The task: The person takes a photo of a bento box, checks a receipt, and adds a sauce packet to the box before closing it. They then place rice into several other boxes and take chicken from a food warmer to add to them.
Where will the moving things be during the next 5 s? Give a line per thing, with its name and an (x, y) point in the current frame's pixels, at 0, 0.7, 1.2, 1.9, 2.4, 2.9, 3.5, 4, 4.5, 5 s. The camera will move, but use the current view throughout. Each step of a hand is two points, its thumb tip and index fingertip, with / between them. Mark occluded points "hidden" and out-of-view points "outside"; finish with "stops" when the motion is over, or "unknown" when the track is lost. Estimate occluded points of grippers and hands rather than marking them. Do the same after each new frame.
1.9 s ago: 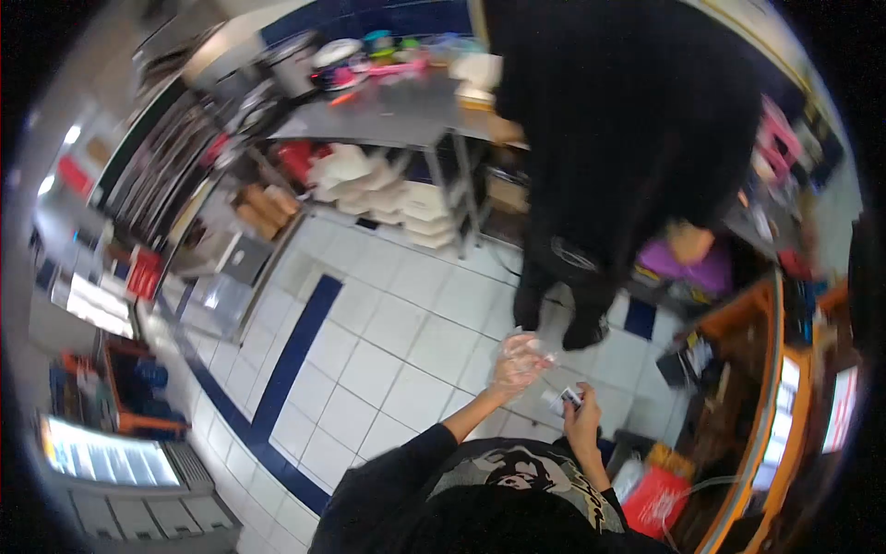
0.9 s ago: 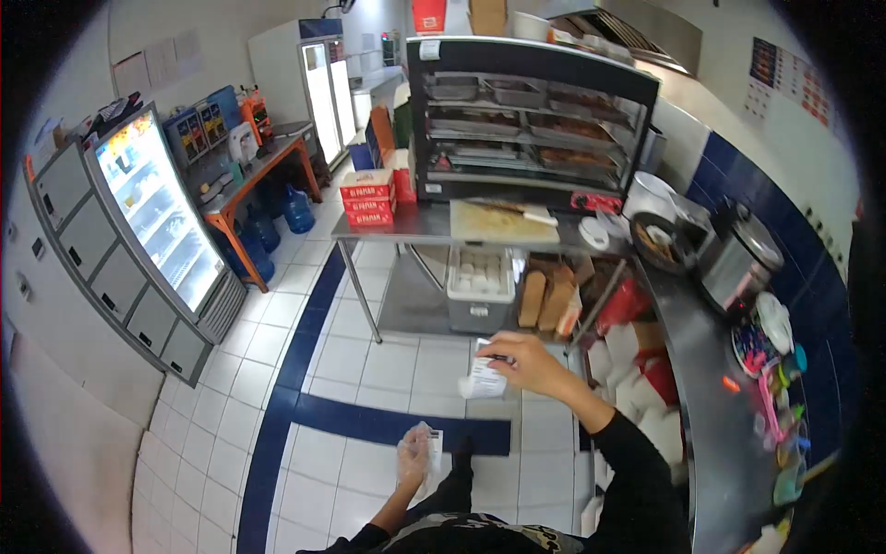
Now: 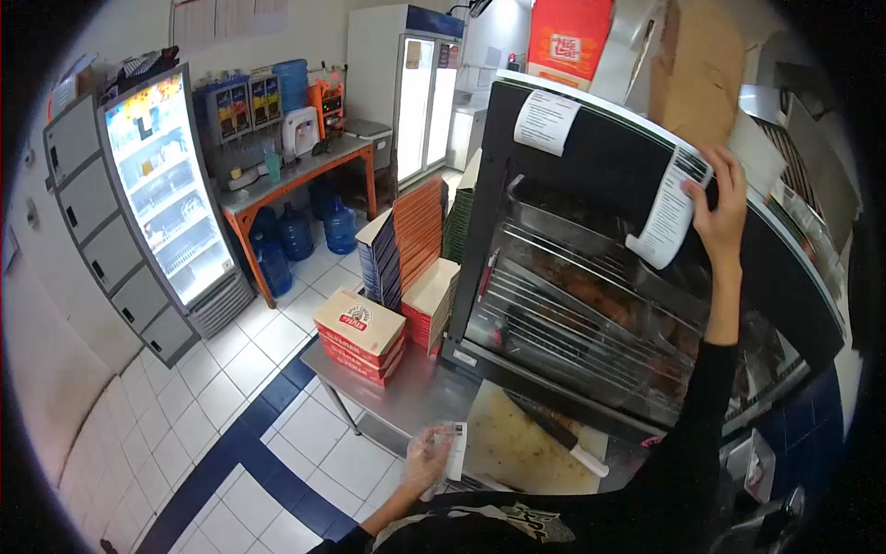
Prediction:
long paper receipt: (670, 212) (680, 209) (688, 224) (688, 224) hidden hidden hidden hidden hidden hidden
short paper receipt: (454, 450) (499, 347) (536, 307) (649, 170) (616, 160) hidden hidden hidden hidden hidden
cream and red Paman meal box: (360, 325) (360, 325) (360, 325) (360, 325) (360, 325) (360, 326) (381, 394) outside outside hidden
cream and red Paman meal box: (354, 357) (354, 357) (354, 357) (354, 357) (354, 357) hidden hidden hidden outside hidden
left hand: (449, 437)/(448, 429) (496, 340)/(501, 326) (525, 338)/(542, 293) (431, 355)/(429, 309) (314, 295)/(312, 292) (339, 294)/(350, 306) (355, 369)/(368, 374) outside outside unknown
right hand: (697, 173)/(706, 145) (706, 169)/(710, 166) (534, 323)/(550, 239) (654, 143)/(654, 118) (621, 128)/(632, 127) (433, 331)/(443, 321) (432, 412)/(441, 406) unknown

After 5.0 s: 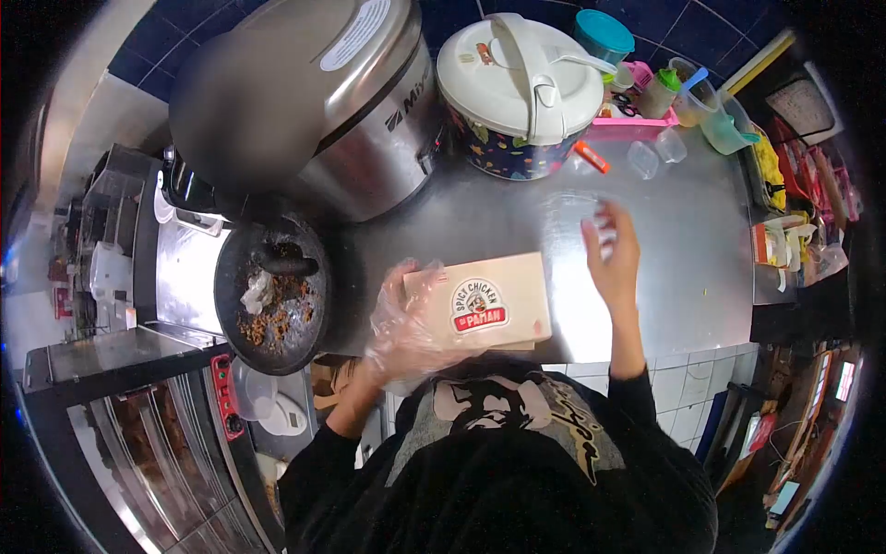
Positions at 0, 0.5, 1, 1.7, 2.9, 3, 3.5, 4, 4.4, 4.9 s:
cream and red Paman meal box: (478, 301) (612, 289) (642, 311) (638, 313) (637, 307) (634, 306) (630, 303) (630, 299) (618, 287) (605, 281)
left hand: (472, 353)/(438, 272) (605, 348)/(607, 291) (653, 338)/(649, 297) (650, 338)/(648, 291) (663, 343)/(667, 287) (667, 346)/(668, 289) (660, 345)/(670, 288) (651, 340)/(671, 285) (635, 329)/(639, 276) (613, 325)/(607, 272)
right hand: (580, 226)/(604, 196) (640, 315)/(668, 279) (655, 337)/(680, 301) (675, 319)/(680, 309) (671, 340)/(666, 337) (663, 337)/(660, 336) (649, 336)/(654, 332) (649, 343)/(652, 336) (660, 414)/(674, 399) (644, 322)/(645, 279)

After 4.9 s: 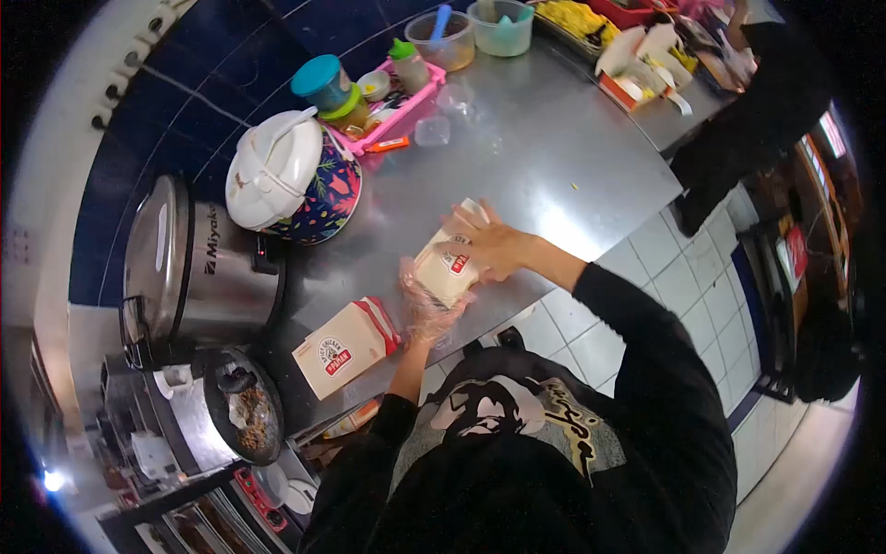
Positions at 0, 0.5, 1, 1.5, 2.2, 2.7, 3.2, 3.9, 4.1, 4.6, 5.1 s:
cream and red Paman meal box: (451, 256) (474, 244) (480, 255) (482, 264) stops
cream and red Paman meal box: (341, 349) (341, 349) (341, 349) (341, 336) (351, 327) (345, 329) (353, 325) (343, 328) stops
left hand: (464, 291)/(414, 256) (467, 288)/(426, 247) (362, 382)/(331, 358) (332, 367)/(299, 334) (346, 364)/(301, 325) (348, 358)/(303, 325) (351, 362)/(310, 321) (344, 356)/(306, 317) (344, 356)/(309, 321) stops
right hand: (485, 269)/(444, 236) (426, 208)/(438, 211) (375, 263)/(341, 247) (358, 350)/(323, 325) (359, 337)/(357, 322) (375, 339)/(378, 331) (373, 339)/(375, 337) (495, 369)/(492, 369) (509, 380)/(507, 377) (537, 372)/(539, 367) (411, 340)/(406, 319)

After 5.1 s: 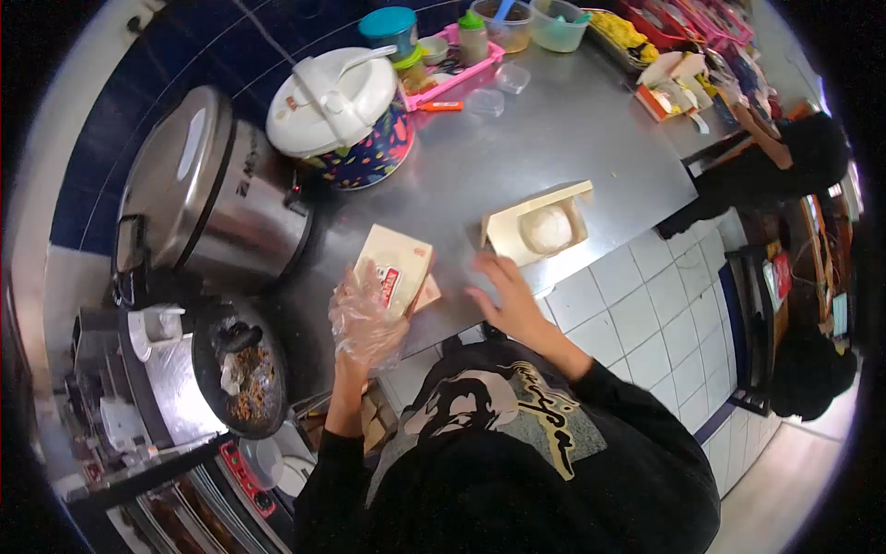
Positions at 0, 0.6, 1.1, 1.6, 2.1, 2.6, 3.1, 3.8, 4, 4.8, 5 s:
cream and red Paman meal box: (388, 274) (376, 287) (499, 220) (517, 225) stops
cream and red Paman meal box: (428, 292) (428, 292) (428, 292) (383, 305) (386, 302) (386, 303) (389, 298) (398, 290) (396, 289) (397, 255) (387, 254)
left hand: (400, 307)/(365, 261) (327, 312)/(313, 290) (444, 201)/(434, 182) (379, 324)/(349, 291) (394, 323)/(344, 297) (402, 323)/(344, 297) (412, 317)/(352, 287) (394, 313)/(350, 274) (361, 316)/(352, 295) (357, 222)/(353, 202) (343, 245)/(314, 229)
right hand: (481, 288)/(480, 264) (433, 262)/(438, 257) (543, 227)/(550, 228) (422, 304)/(401, 274) (402, 325)/(393, 274) (412, 316)/(408, 299) (425, 304)/(427, 308) (440, 284)/(440, 274) (448, 276)/(447, 271) (538, 366)/(539, 356) (557, 391)/(560, 374)

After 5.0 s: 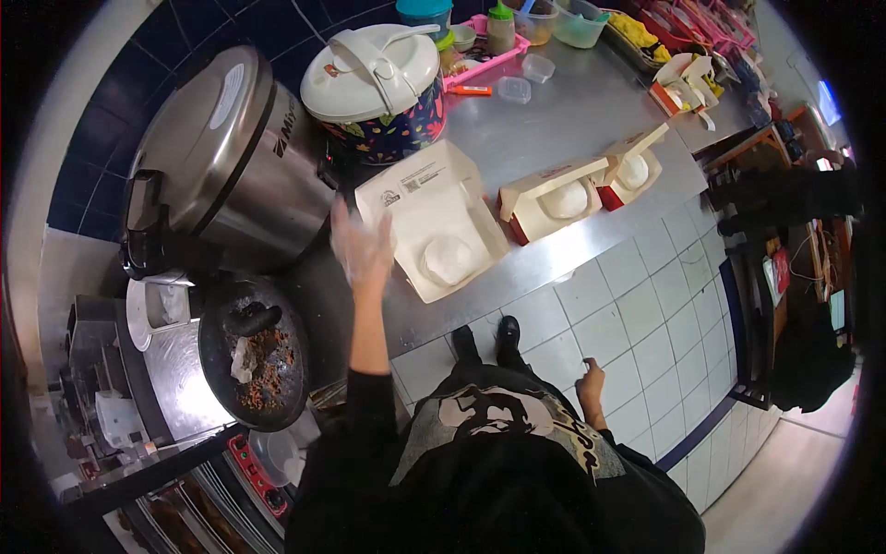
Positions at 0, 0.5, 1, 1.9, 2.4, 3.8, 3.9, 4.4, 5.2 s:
cream and red Paman meal box: (552, 199) (552, 199) (552, 199) (552, 199) (552, 199) (572, 169) (578, 177) stops
cream and red Paman meal box: (432, 223) (431, 221) (440, 226) (461, 293) (455, 275) (474, 232) (472, 228) (481, 215) (481, 215)
left hand: (385, 213)/(354, 195) (385, 234)/(379, 230) (402, 257)/(396, 251) (421, 308)/(414, 295) (420, 301)/(404, 282) (438, 265)/(422, 246) (437, 259)/(423, 246) (413, 378)/(398, 362) (466, 535)/(451, 535)
right hand: (582, 373)/(585, 356) (486, 206)/(483, 194) (468, 190)/(473, 179) (512, 283)/(515, 274) (505, 273)/(507, 254) (533, 213)/(530, 158) (533, 214)/(528, 162) (542, 310)/(547, 291) (547, 504)/(542, 493)

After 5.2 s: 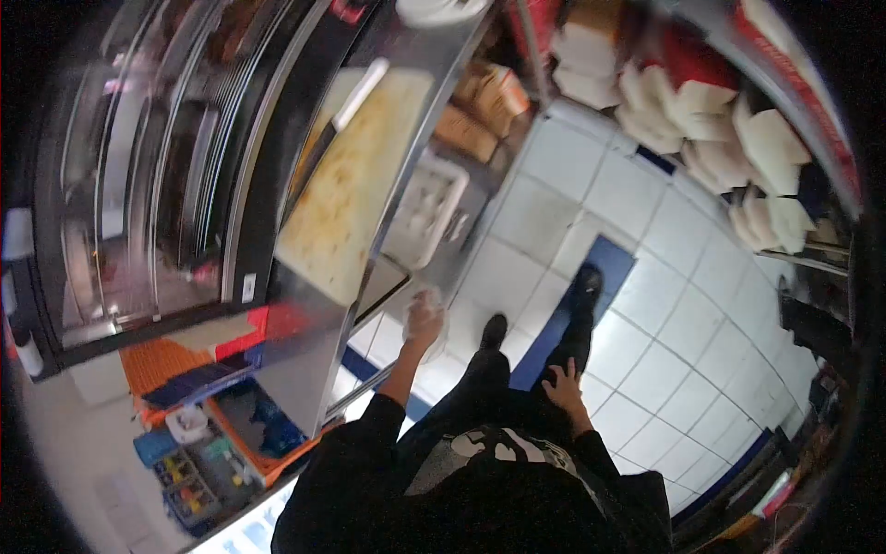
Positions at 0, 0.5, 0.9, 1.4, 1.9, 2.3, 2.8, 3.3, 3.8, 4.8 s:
cream and red Paman meal box: hidden (218, 316) (218, 316) (208, 304) (206, 320) (174, 396) (629, 386) (580, 362) (737, 19) outside
wrapped rice ball: hidden hidden hidden hidden hidden hidden hidden (376, 209) (576, 58) hidden
left hand: (441, 306)/(427, 288) (392, 362)/(392, 348) (272, 372)/(251, 361) (225, 358)/(217, 352) (239, 356)/(224, 350) (269, 394)/(248, 390) (428, 223)/(417, 212) (394, 204)/(387, 201) (602, 62)/(574, 45) outside
right hand: (542, 380)/(551, 363) (475, 398)/(478, 392) (205, 383)/(192, 376) (221, 341)/(220, 336) (214, 357)/(212, 350) (215, 458)/(210, 451) (608, 411)/(611, 404) (575, 377)/(590, 381) (723, 66)/(719, 49) (708, 15)/(706, 13)

